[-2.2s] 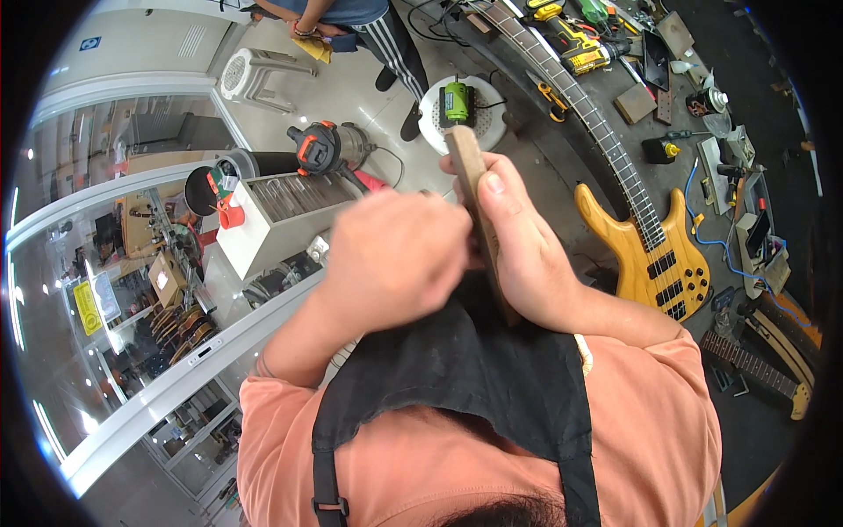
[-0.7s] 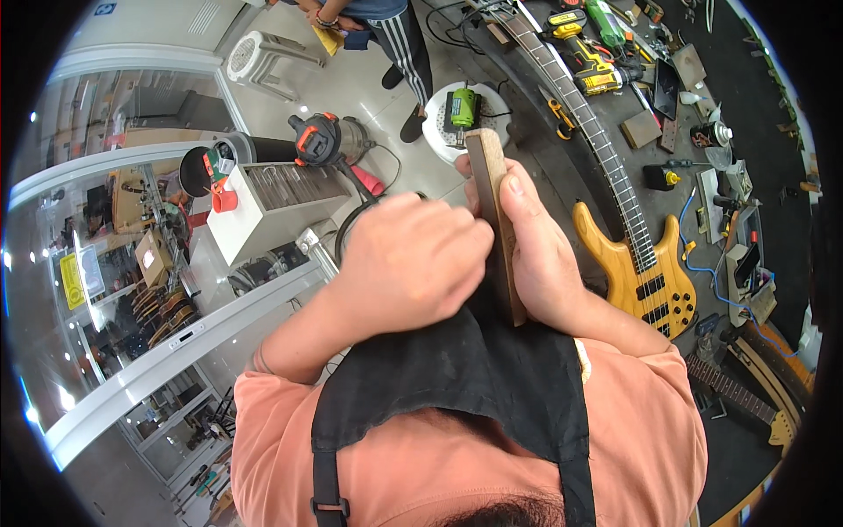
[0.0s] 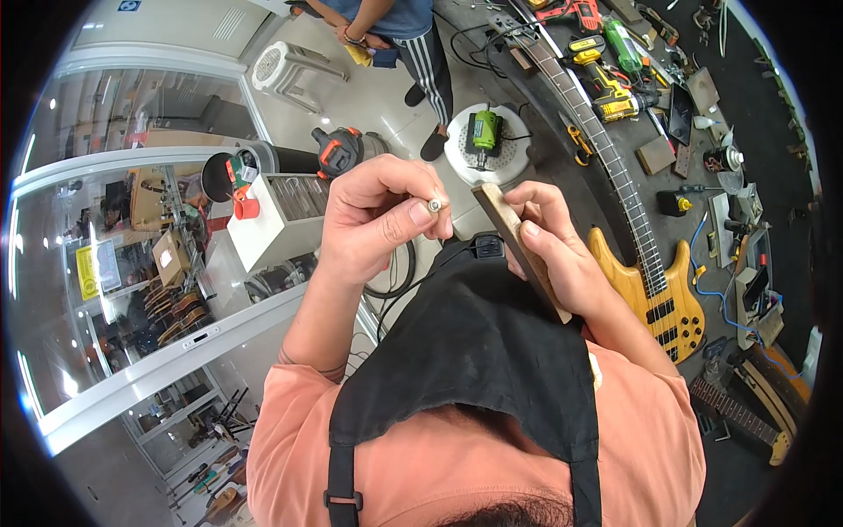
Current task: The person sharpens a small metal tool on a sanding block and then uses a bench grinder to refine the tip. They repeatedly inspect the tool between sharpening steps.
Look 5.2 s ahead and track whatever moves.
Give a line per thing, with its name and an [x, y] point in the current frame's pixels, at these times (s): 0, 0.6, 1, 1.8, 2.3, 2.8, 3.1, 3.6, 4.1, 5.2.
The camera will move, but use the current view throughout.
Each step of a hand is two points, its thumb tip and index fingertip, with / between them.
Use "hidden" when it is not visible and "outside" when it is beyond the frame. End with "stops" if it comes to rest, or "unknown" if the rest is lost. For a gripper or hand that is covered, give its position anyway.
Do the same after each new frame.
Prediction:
wooden sanding block: [522, 250] [518, 263] [512, 212] [517, 241] [519, 238] [518, 238] [524, 232] [523, 239] [519, 245] [522, 220]
small round metal sleeve: [436, 206] [447, 210] [457, 219] hidden hidden hidden hidden hidden [468, 186] [492, 260]
left hand: [428, 211]/[432, 202] [439, 218]/[438, 204] [448, 228]/[447, 212] [482, 243]/[494, 234] [486, 257]/[500, 245] [488, 236]/[500, 226] [489, 237]/[504, 227] [463, 175]/[466, 173] [456, 195]/[458, 189] [486, 267]/[488, 263]
right hand: [526, 228]/[504, 190] [527, 281]/[494, 258] [494, 238]/[491, 221] [523, 205]/[512, 155] [525, 200]/[515, 154] [527, 199]/[518, 153] [529, 196]/[519, 151] [540, 195]/[499, 160] [550, 209]/[483, 176] [532, 188]/[501, 150]

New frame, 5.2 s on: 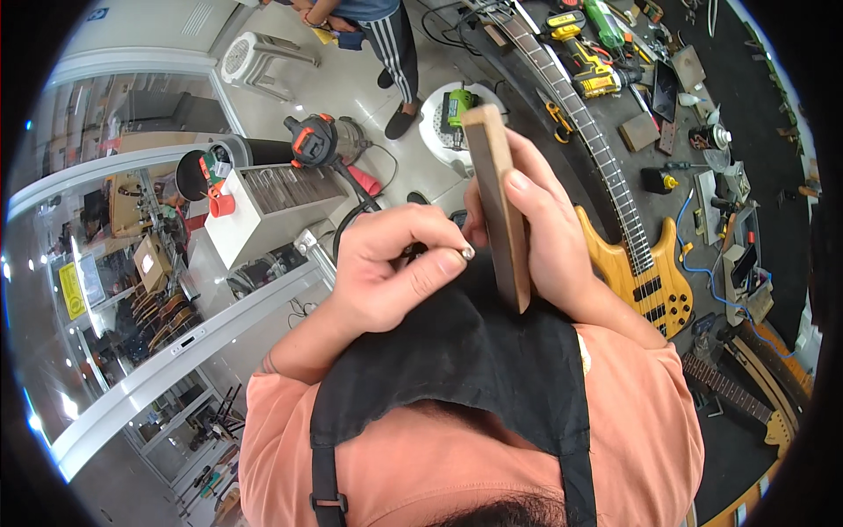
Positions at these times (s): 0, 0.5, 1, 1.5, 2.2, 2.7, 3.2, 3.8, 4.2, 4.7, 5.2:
wooden sanding block: [499, 208] [532, 252] [536, 266] [539, 252] [516, 226] [500, 277] [445, 247] [304, 295] [292, 302] [279, 294] [260, 293]
small round metal sleeve: [468, 253] [459, 255] [460, 254] [465, 258] [458, 243] [462, 257] [401, 246] [328, 266] [292, 277] [256, 287] [247, 277]
left hand: [461, 260]/[463, 256] [448, 256]/[453, 254] [462, 262]/[458, 251] [464, 272]/[459, 255] [448, 249]/[448, 240] [457, 265]/[448, 273] [394, 262]/[391, 254] [286, 288]/[288, 283] [268, 295]/[267, 295] [249, 290]/[253, 282] [249, 283]/[246, 268]
right hand: [509, 174]/[474, 133] [460, 265]/[461, 239] [454, 270]/[467, 245] [468, 274]/[470, 232] [495, 221]/[470, 201] [485, 273]/[470, 249] [410, 258]/[417, 239] [300, 302]/[305, 290] [279, 302]/[287, 294] [257, 291]/[273, 294] [243, 279]/[253, 280]

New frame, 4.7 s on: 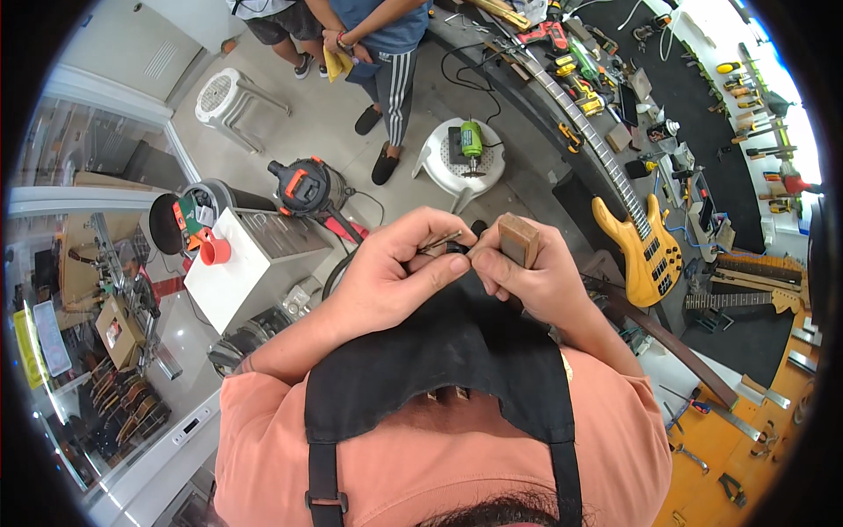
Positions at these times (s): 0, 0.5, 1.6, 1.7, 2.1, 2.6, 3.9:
wooden sanding block: [518, 246] [505, 245] [495, 234] [495, 233] [488, 233] [495, 241] [496, 244]
small round metal sleeve: [468, 254] [455, 241] [449, 233] [448, 234] [441, 239] stops
thin metal drill bit: [441, 241] [417, 235] [421, 249] [423, 251] [421, 258] [400, 226] [396, 231]
left hand: [460, 259]/[466, 246] [448, 255]/[453, 230] [439, 244]/[445, 222] [437, 245]/[445, 222] [434, 249]/[431, 232] [430, 245]/[434, 245] [434, 243]/[425, 257]
right hand: [475, 255]/[482, 262] [467, 237]/[462, 245] [454, 228]/[447, 230] [453, 229]/[446, 230] [448, 233]/[442, 229] [445, 254]/[441, 234] [449, 247]/[443, 241]

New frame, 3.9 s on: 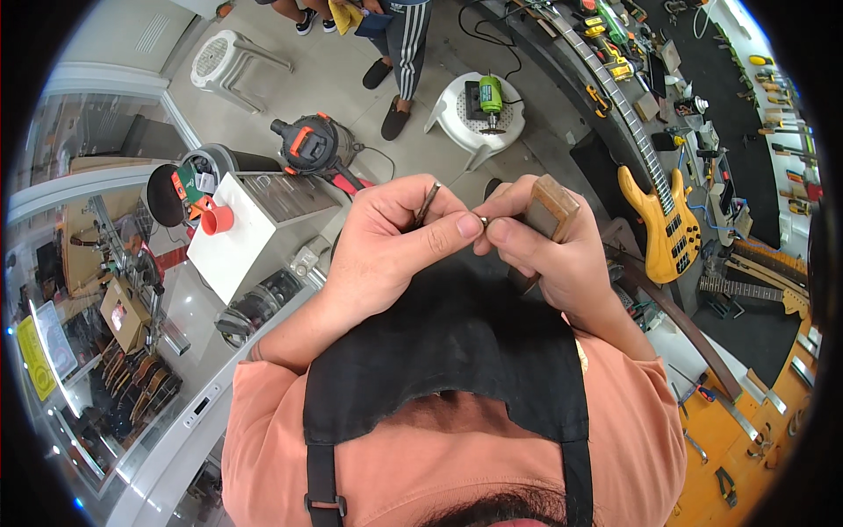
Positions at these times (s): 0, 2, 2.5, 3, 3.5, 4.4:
wooden sanding block: [547, 224] [607, 198] [571, 193] [561, 189] [471, 336] [490, 353]
small round metal sleeve: [483, 221] [565, 182] [535, 173] hidden hidden hidden
thin metal drill bit: [428, 203] [555, 181] [523, 172] [530, 112] hidden hidden
left hand: [475, 219]/[462, 234] [544, 190]/[554, 180] [533, 184]/[536, 191] [525, 101]/[525, 99] [526, 256]/[523, 254] [520, 330]/[516, 322]
right hand: [492, 224]/[482, 215] [564, 184]/[565, 176] [545, 190]/[551, 182] [550, 200]/[555, 194] [466, 334]/[465, 338] [492, 350]/[495, 354]

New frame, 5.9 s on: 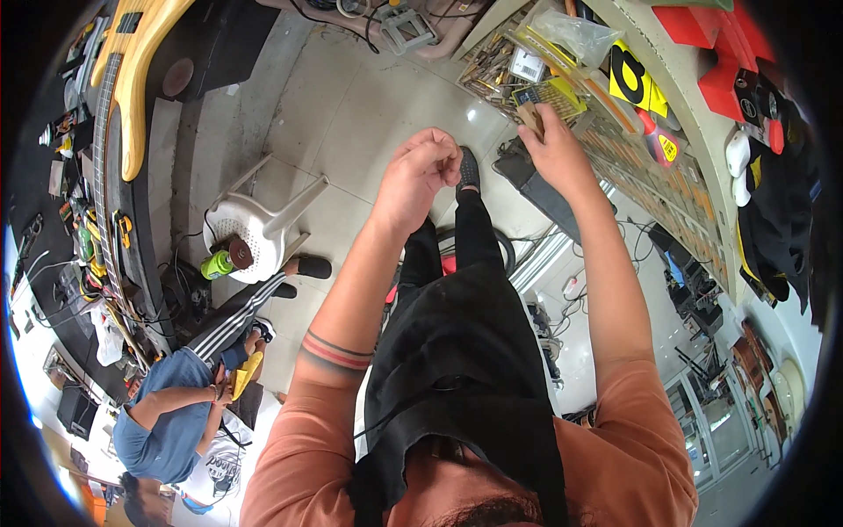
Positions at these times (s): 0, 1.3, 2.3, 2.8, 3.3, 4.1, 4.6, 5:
left hand: [445, 146]/[450, 154] outside [63, 352]/[69, 352] [45, 313]/[47, 315] [45, 332]/[47, 333] [160, 421]/[162, 422] [173, 424]/[174, 424] [174, 418]/[177, 422]

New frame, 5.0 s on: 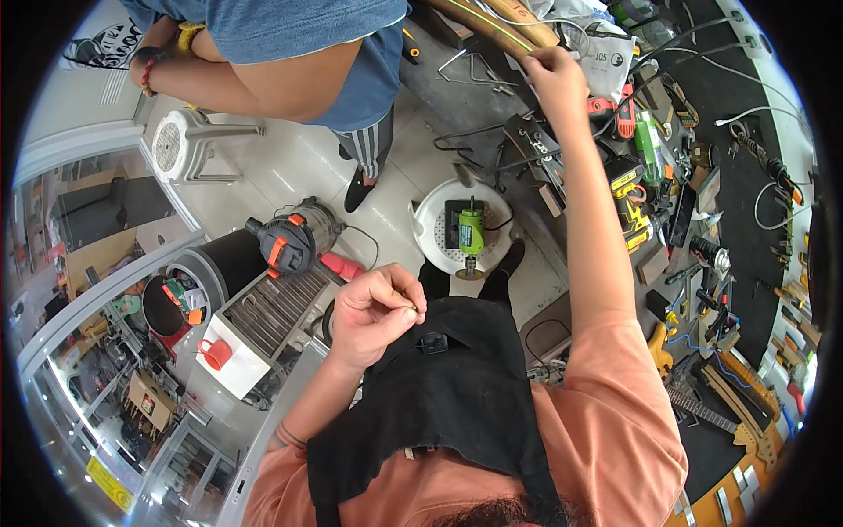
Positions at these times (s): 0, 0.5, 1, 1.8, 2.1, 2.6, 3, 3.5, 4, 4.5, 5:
small round metal sleeve: hidden [421, 317] [415, 329] [377, 373] [385, 383] [374, 348] [412, 264] [386, 241] [564, 381] [620, 444] [623, 444]
loose wooden guitar neck: [498, 32] [514, 40] stops
bunch of small metal parts: hidden hidden hidden [261, 118] [302, 197] [310, 225] hidden hidden hidden hidden hidden
left hand: [413, 312]/[403, 312] [420, 322]/[409, 320] [412, 333]/[406, 327] [373, 380]/[366, 368] [381, 390]/[369, 377] [368, 355]/[359, 342] [403, 274]/[398, 253] [385, 252]/[376, 242] [548, 401]/[565, 419] [606, 456]/[630, 471] [605, 462]/[633, 469]
right hand: [527, 61]/[527, 61] [508, 86]/[506, 83] [489, 74]/[492, 67] [281, 100]/[297, 79] [321, 172]/[330, 144] [544, 58]/[543, 51] [502, 78]/[500, 74] [483, 82]/[485, 73] [546, 368]/[555, 361] [609, 426]/[621, 433] [611, 433]/[618, 435]

